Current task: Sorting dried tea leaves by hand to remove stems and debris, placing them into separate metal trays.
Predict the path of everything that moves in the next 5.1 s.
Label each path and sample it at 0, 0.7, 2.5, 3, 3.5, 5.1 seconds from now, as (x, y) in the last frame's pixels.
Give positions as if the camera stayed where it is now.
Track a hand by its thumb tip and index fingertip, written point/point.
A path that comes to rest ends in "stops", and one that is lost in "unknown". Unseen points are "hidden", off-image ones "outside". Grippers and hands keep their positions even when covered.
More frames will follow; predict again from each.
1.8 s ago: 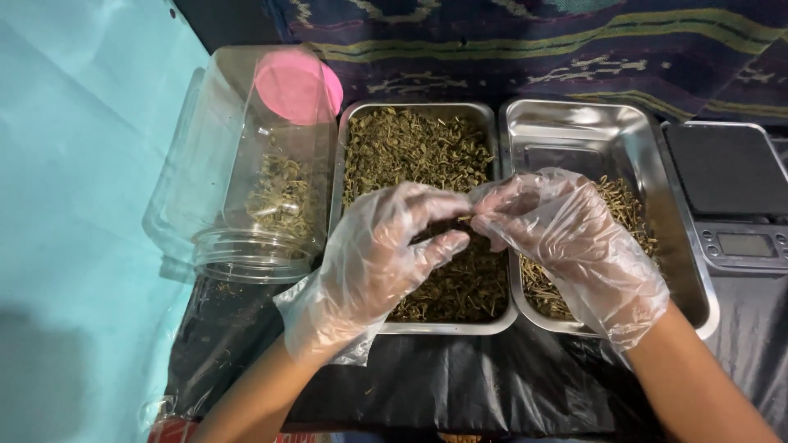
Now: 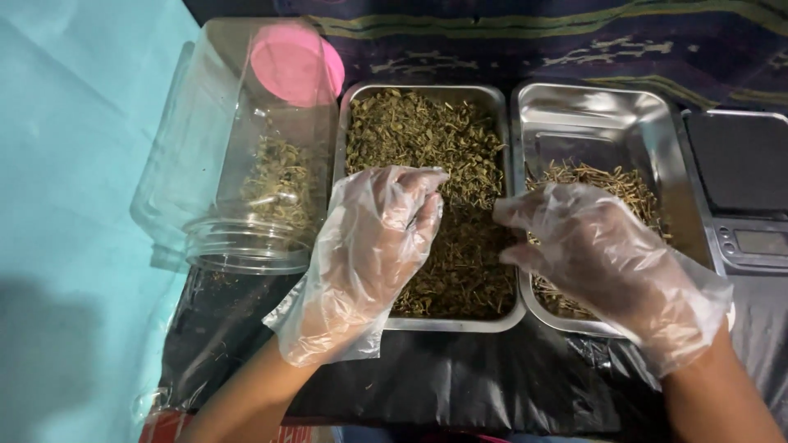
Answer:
left hand: (428, 192)/(439, 174) (429, 190)/(441, 174) (468, 217)/(469, 212) (467, 218)/(465, 213) (434, 197)/(445, 189) (463, 245)/(476, 220)
right hand: (500, 257)/(500, 229) (506, 224)/(494, 223) (570, 201)/(491, 201) (559, 198)/(563, 182) (677, 148)/(522, 189) (515, 237)/(497, 226)

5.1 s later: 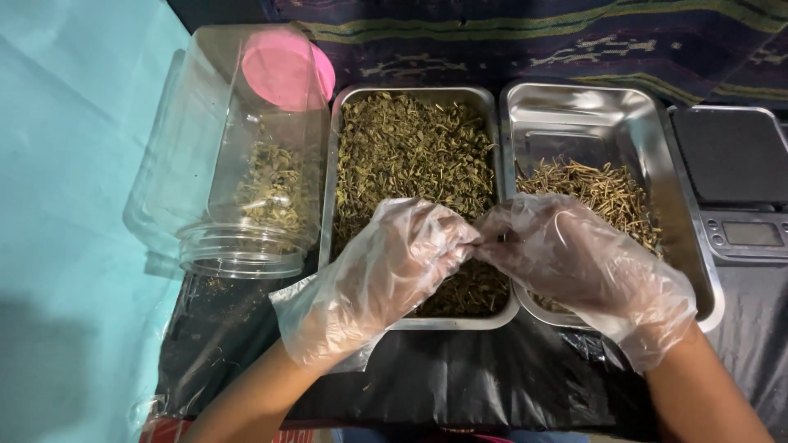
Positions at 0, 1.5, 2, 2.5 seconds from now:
left hand: (454, 247)/(466, 221) (424, 185)/(420, 173) (426, 196)/(429, 191) (456, 235)/(454, 211)
right hand: (505, 238)/(488, 227) (579, 217)/(488, 208) (510, 200)/(477, 207) (507, 218)/(491, 218)

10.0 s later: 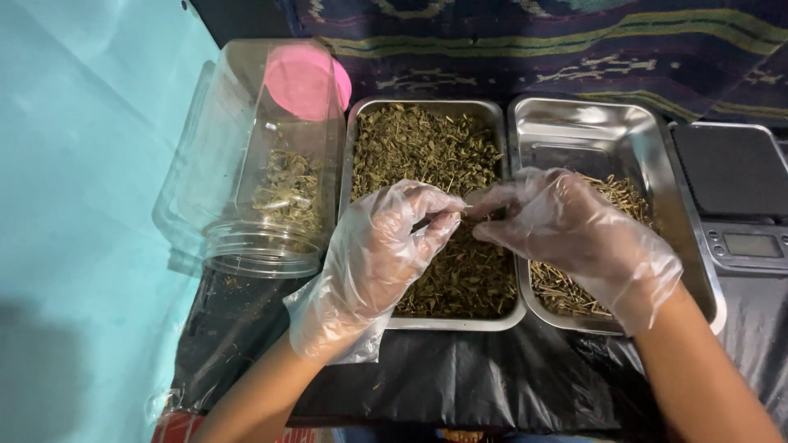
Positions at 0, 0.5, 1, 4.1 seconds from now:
left hand: (455, 212)/(457, 205) (460, 223)/(466, 211) (459, 223)/(463, 216) (407, 184)/(410, 181)
right hand: (548, 183)/(477, 209) (552, 177)/(506, 189) (509, 210)/(494, 212) (509, 171)/(490, 168)

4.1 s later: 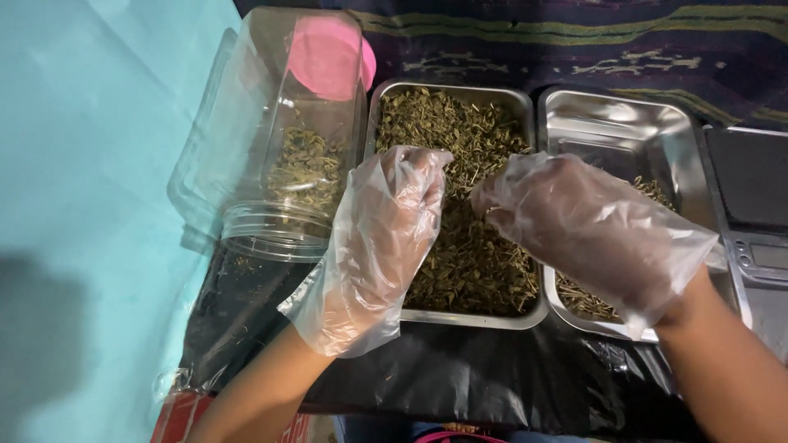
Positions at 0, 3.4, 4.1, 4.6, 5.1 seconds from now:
left hand: (432, 173)/(438, 170) (471, 176)/(473, 169) (479, 194)/(482, 191) (471, 194)/(481, 192) (466, 183)/(474, 183)
right hand: (547, 166)/(528, 162) (522, 202)/(509, 199) (512, 217)/(498, 217) (629, 142)/(545, 192) (599, 202)/(537, 190)

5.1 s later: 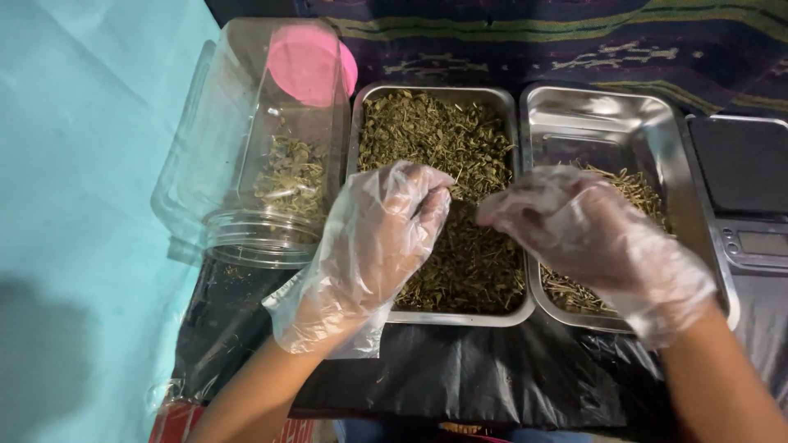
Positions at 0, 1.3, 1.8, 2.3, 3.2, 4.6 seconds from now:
left hand: (439, 185)/(445, 186) (406, 171)/(408, 181) (411, 169)/(404, 194) (454, 191)/(455, 183) (467, 219)/(465, 200) (456, 212)/(465, 198)
right hand: (577, 198)/(516, 188) (465, 215)/(461, 208) (433, 246)/(433, 247) (484, 205)/(477, 199) (495, 200)/(486, 198) (521, 203)/(510, 193)

